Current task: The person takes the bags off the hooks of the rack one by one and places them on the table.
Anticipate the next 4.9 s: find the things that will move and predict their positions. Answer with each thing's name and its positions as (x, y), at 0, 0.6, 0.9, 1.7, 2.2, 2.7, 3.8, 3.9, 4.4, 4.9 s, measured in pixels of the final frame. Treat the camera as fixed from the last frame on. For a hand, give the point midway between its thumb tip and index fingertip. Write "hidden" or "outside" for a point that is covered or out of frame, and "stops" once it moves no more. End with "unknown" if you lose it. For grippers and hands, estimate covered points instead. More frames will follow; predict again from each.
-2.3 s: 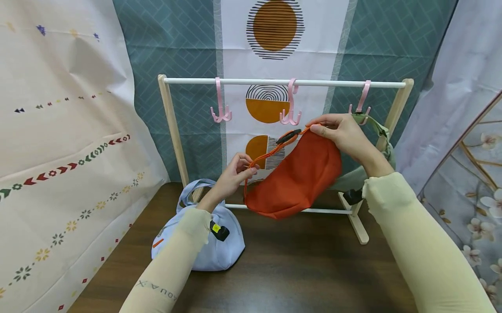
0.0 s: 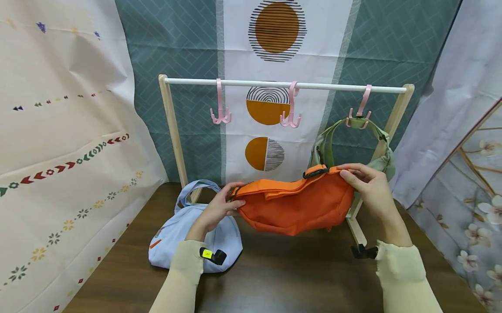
orange sling bag: (294, 207) (295, 215) (293, 219) (291, 228) (292, 229) stops
left hand: (243, 193) (242, 195) (242, 199) (242, 206) (243, 210) (242, 207) (249, 209) (250, 208) (257, 199) (257, 196)
right hand: (338, 170) (340, 188) (338, 194) (331, 208) (328, 209) (326, 214) (325, 208) (325, 208) (334, 195) (355, 187)

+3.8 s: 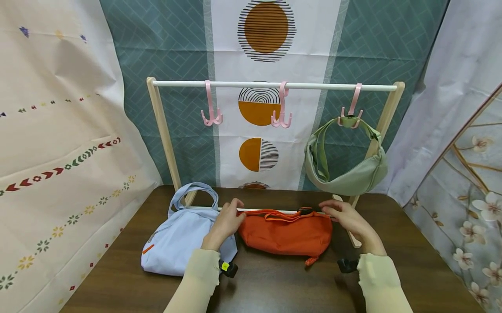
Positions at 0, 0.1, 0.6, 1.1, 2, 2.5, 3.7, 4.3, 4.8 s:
left hand: (242, 210) (243, 210) (250, 201) (249, 197) (268, 192) (274, 178) (291, 154) (294, 154) (295, 156)
right hand: (319, 208) (318, 209) (326, 195) (346, 187) (367, 168) (385, 140) (363, 86) (351, 87) (348, 89)

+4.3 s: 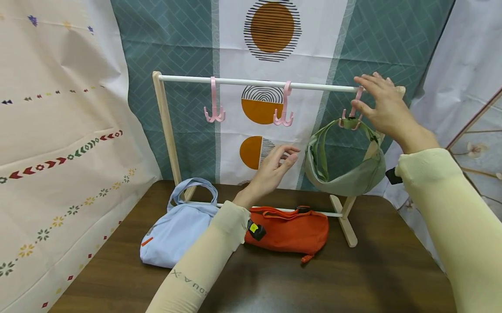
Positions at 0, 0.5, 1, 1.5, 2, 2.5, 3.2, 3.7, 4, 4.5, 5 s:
green crescent bag: (347, 177) (347, 177) (347, 177) (347, 177) (348, 179) (346, 181) (338, 176) (338, 172) (338, 173) (328, 179) (322, 187)
left hand: (296, 153) (297, 155) (306, 154) (321, 135) (327, 133) (321, 135) (331, 117) (337, 109) (337, 112) (324, 122) (309, 129)
right hand: (353, 90) (351, 92) (350, 92) (350, 91) (351, 91) (351, 91) (351, 91) (350, 91) (350, 91) (352, 91) (366, 100)

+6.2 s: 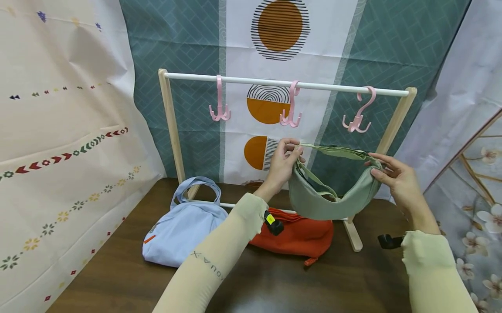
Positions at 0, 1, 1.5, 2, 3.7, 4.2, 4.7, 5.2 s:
green crescent bag: (332, 200) (368, 213) (381, 233) (384, 249) (384, 256) stops
left hand: (299, 146) (319, 188) (336, 213) (343, 222) (349, 230) (368, 248) (374, 258) (371, 258)
right hand: (370, 162) (404, 152) (419, 178) (429, 209) unknown

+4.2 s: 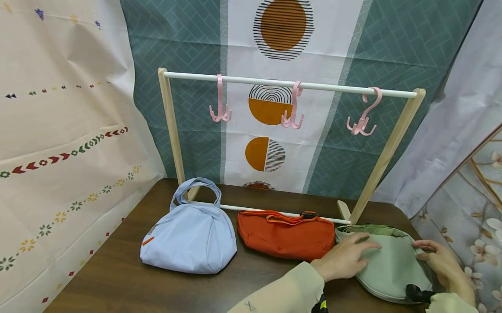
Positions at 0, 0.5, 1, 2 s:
left hand: (372, 254) (378, 264) (375, 264) unknown

